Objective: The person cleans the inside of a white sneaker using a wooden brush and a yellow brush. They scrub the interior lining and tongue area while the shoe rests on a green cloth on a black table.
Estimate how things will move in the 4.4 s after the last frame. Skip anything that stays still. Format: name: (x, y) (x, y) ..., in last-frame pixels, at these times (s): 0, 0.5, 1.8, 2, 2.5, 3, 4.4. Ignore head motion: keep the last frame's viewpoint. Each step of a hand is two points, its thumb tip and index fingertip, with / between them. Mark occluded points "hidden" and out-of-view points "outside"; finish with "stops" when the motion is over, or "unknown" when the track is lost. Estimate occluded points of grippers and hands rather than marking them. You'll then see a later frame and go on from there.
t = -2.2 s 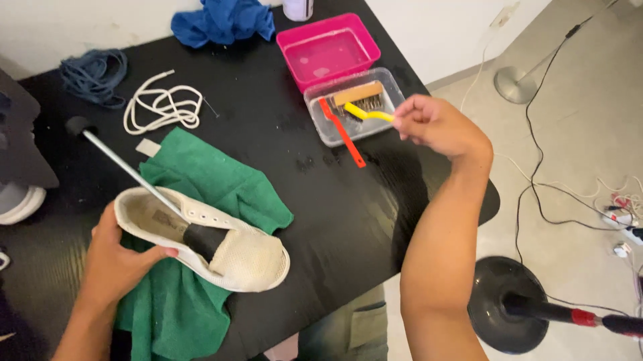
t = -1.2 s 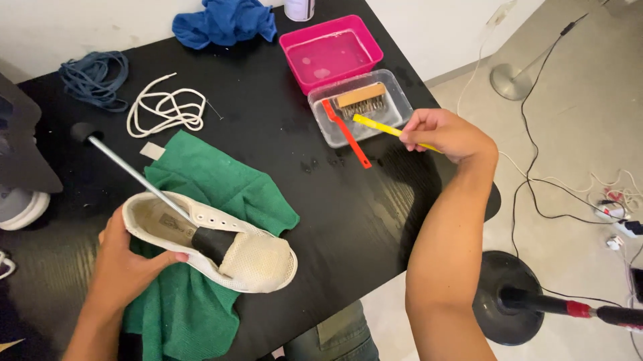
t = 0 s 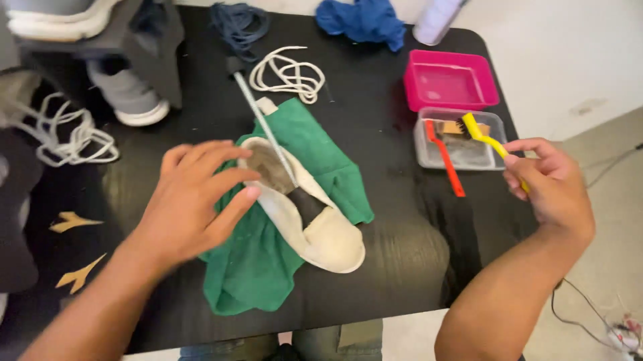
yellow brush: (494, 145) (287, 189) (271, 185) (264, 163) (269, 170) (278, 176) (257, 162)
white sneaker with shoe tree: (303, 208) (303, 208) (294, 200) (300, 190) (296, 193) (296, 195) (298, 186)
left hand: (254, 192)/(256, 182) (255, 242)/(269, 215) (260, 211)/(263, 139) (261, 211)/(263, 140) (260, 209)/(261, 140) (262, 208)/(261, 139) (258, 201)/(257, 137)
right hand: (507, 158)/(505, 151) (303, 200)/(292, 190) (283, 202)/(289, 203) (265, 193)/(274, 196) (281, 201)/(284, 207) (284, 200)/(295, 213) (260, 192)/(267, 185)

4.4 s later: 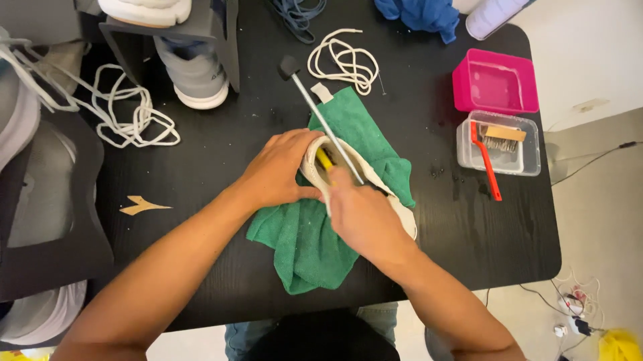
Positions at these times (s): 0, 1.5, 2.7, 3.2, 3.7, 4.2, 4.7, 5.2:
yellow brush: (328, 164) (340, 165) (322, 165) (322, 163) (331, 180) (321, 153) (326, 151) (339, 155)
white sneaker with shoe tree: (356, 186) (353, 189) (344, 181) (343, 181) (345, 178) (344, 177) (342, 177) (345, 184)
left hand: (325, 202)/(323, 136) (327, 196)/(316, 122) (303, 170)/(306, 175) (304, 169)/(309, 174) (303, 167)/(306, 177) (304, 163)/(307, 173) stops
right hand: (332, 196)/(333, 186) (349, 185)/(344, 185) (337, 185)/(337, 188) (337, 186)/(334, 178) (346, 202)/(351, 205) (335, 176)/(332, 173) (342, 177)/(341, 181) (351, 177)/(354, 180)

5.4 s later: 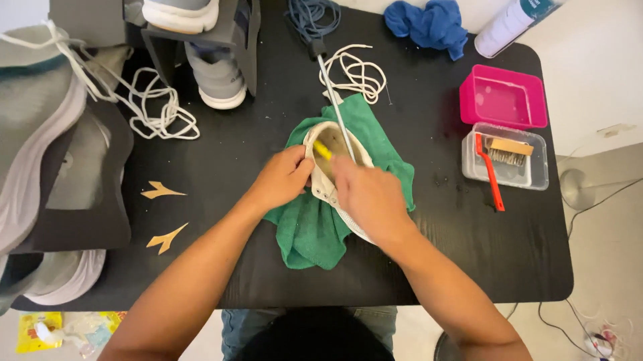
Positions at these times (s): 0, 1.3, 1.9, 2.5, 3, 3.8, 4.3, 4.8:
yellow brush: (325, 153) (345, 155) (460, 168) (530, 179) (544, 175) (519, 181) (539, 104) (545, 103)
white sneaker with shoe tree: (345, 178) (352, 185) (349, 185) (322, 185) (324, 185) (333, 184) (326, 187) (336, 188)
left hand: (310, 161)/(313, 172) (315, 155)/(311, 174) (303, 155)/(308, 171) (291, 155)/(281, 178) (292, 154)/(280, 179) (298, 154)/(284, 178) (294, 160)/(290, 177) (298, 163)/(292, 179)
right hand: (340, 175)/(341, 179) (361, 172)/(357, 168) (477, 187)/(472, 173) (534, 185)/(528, 182) (550, 183)/(542, 182) (513, 202)/(516, 204) (541, 116)/(542, 120) (548, 122)/(544, 119)

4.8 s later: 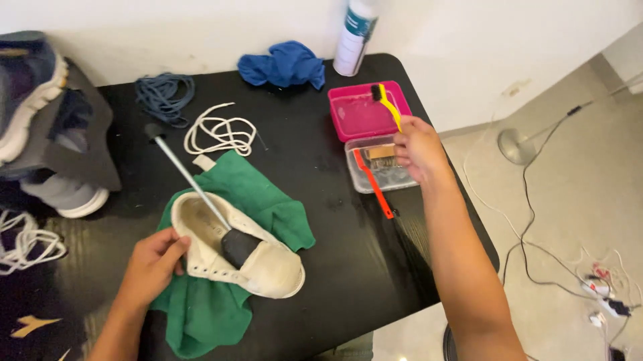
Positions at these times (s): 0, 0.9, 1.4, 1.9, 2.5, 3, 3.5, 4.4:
yellow brush: (392, 109) (189, 223) (203, 252) (202, 247) (194, 214) (194, 226) (196, 249) (191, 220)
white sneaker with shoe tree: (239, 248) (232, 240) (235, 237) (234, 235) (224, 238) (227, 238) (224, 238) (233, 241)
left hand: (187, 239)/(186, 257) (195, 238)/(196, 250) (193, 240)/(195, 251) (190, 239)/(195, 250) (175, 246)/(175, 252) (181, 244)/(178, 252) (181, 244)/(180, 254) (185, 241)/(172, 207)
right hand: (401, 125)/(398, 123) (202, 247)/(208, 242) (213, 266)/(223, 263) (223, 269)/(226, 271) (205, 240)/(212, 238) (205, 255)/(211, 256) (210, 272)/(217, 268) (211, 252)/(209, 245)

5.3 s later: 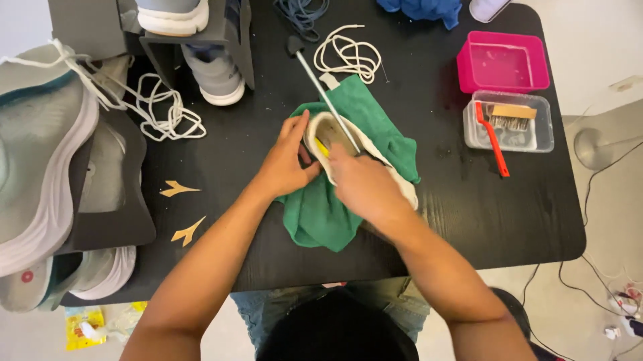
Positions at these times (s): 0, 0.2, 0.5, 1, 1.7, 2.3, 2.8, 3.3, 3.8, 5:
yellow brush: (325, 150) (338, 138) (351, 150) (348, 161) (348, 177) (334, 160) (334, 155) (338, 153) (336, 175) (337, 161)
white sneaker with shoe tree: (359, 163) (366, 167) (361, 168) (371, 169) (369, 174) (366, 172) stops
left hand: (317, 166)/(304, 113) (324, 172)/(316, 127) (329, 172)/(321, 124) (328, 174)/(317, 118) (332, 173)/(315, 183) (323, 172)/(315, 182) (317, 169)/(312, 178) (316, 164)/(305, 133) stops
right hand: (344, 179)/(335, 167) (347, 179)/(345, 153) (367, 171)/(362, 174) (354, 183)/(341, 164) (366, 201)/(356, 184) (341, 179)/(342, 180) (344, 176)/(347, 175) (353, 181)/(353, 171) (343, 192)/(341, 188) (346, 184)/(350, 186)

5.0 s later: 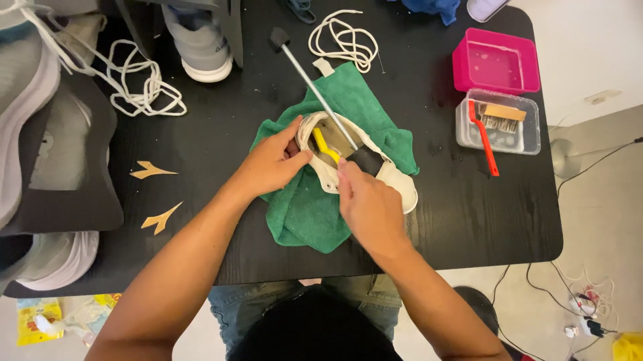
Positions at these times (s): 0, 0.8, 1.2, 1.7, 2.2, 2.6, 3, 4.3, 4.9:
yellow brush: (331, 151) (330, 152) (324, 137) (332, 147) (338, 158) (338, 155) (336, 153) (335, 135) (338, 158)
right hand: (339, 176)/(343, 180) (340, 172)/(345, 173) (334, 159)/(335, 162) (343, 170)/(345, 166) (358, 177)/(359, 180) (359, 179)/(355, 171) (352, 184)/(350, 175) (345, 157)/(343, 152) (346, 169)/(344, 172)

